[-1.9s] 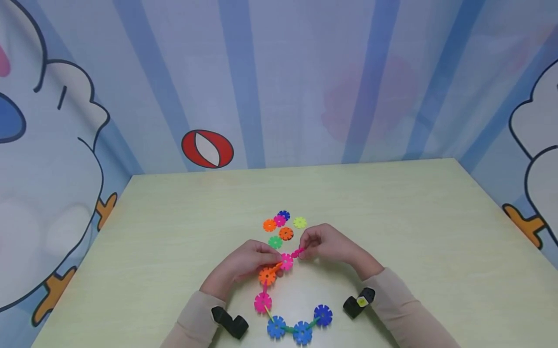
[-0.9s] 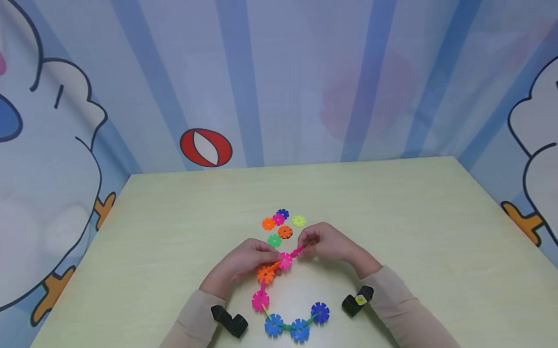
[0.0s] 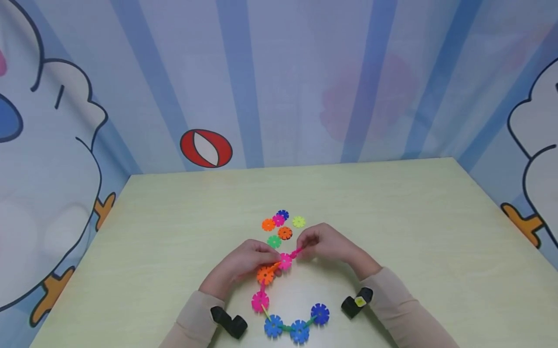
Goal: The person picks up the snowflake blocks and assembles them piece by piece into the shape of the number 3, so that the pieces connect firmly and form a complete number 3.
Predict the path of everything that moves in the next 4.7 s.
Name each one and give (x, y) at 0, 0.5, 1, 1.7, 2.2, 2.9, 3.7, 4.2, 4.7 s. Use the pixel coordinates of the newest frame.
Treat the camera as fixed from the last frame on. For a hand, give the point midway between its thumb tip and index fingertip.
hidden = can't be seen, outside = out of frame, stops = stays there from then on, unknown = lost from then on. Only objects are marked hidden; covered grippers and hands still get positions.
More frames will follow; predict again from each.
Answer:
multicolored snowflake block chain: (260, 302) (257, 300) (256, 299) (254, 298) (254, 295) (258, 290) (260, 289) (254, 278) (254, 268)
dark pink snowflake block: (296, 252) (295, 254) (294, 256) (293, 258) (295, 256) (302, 258) (310, 268) (309, 282) (299, 301)
left hand: (280, 251) (280, 251) (280, 251) (280, 252) (280, 248) (260, 260) (263, 284) (254, 272) (251, 260)
right hand: (297, 248) (296, 249) (295, 251) (294, 253) (295, 252) (302, 254) (307, 261) (305, 267) (301, 232)

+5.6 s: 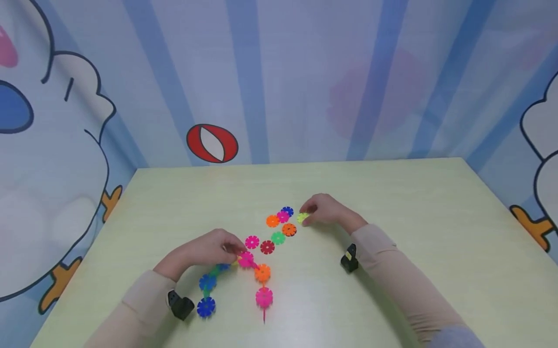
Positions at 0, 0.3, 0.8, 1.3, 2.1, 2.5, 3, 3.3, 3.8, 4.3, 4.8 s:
dark pink snowflake block: (264, 315) (258, 310) (256, 308) stops
yellow snowflake block: (303, 217) (306, 219) (306, 230) (287, 252) (270, 270) (267, 276) stops
left hand: (244, 250) (242, 246) (234, 231) (241, 264) (256, 279) stops
right hand: (299, 215) (302, 216) (303, 224) (286, 244) (271, 262) (268, 267) (267, 268) (266, 269) (262, 269) (263, 243) (250, 232)

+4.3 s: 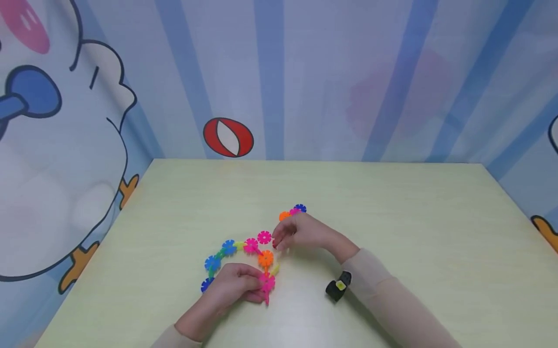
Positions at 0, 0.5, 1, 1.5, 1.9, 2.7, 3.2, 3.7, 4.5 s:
pink snowflake block: (264, 237) (264, 237) (263, 237) (264, 236) (276, 235) (288, 254) (285, 261) stops
right hand: (275, 240) (262, 228) (262, 233) (264, 232) (277, 228) (285, 245) (282, 250) stops

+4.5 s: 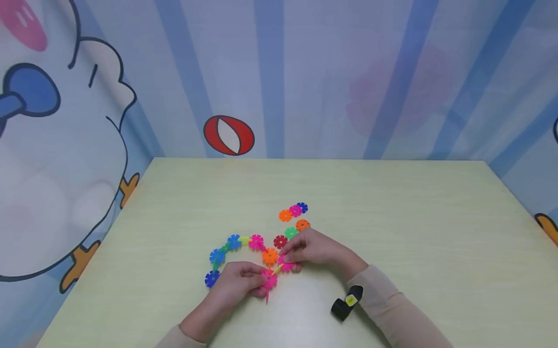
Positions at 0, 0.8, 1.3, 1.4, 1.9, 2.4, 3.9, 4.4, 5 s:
red snowflake block: (280, 242) (280, 242) (280, 242) (280, 242) (282, 242) (292, 239) (291, 253) stops
right hand: (281, 252) (278, 231) (277, 236) (277, 236) (280, 237) (290, 235) (290, 251) stops

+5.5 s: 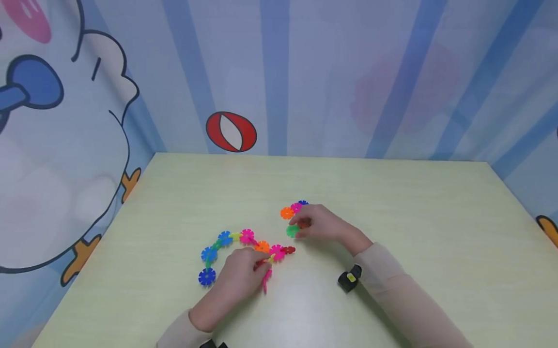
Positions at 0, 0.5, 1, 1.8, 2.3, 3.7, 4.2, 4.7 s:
red snowflake block: (289, 250) (289, 249) (289, 250) (290, 250) (290, 248) (286, 243) stops
green snowflake block: (293, 231) (292, 232) (297, 231) (303, 246) (300, 249) (295, 244) stops
left hand: (271, 257) (271, 257) (273, 245) (288, 243) (288, 246) (287, 240) (284, 240) (289, 236)
right hand: (291, 228) (288, 230) (295, 225) (302, 237) (300, 239) (293, 235) (302, 218) (299, 220)

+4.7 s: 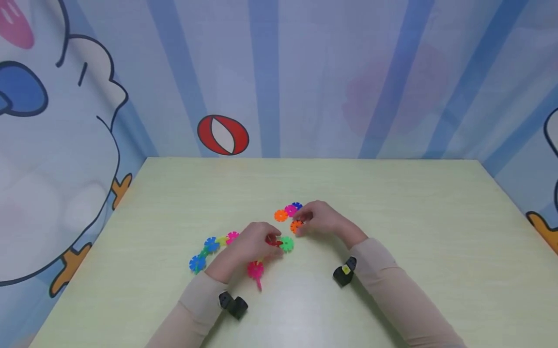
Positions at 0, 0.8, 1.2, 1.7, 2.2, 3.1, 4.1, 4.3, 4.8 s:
orange snowflake block: (296, 226) (303, 228) (301, 236) (297, 243) (295, 241) stops
right hand: (293, 222) (303, 222) (300, 231) (299, 239) (296, 240) (292, 240) (296, 216) (294, 216) (294, 220)

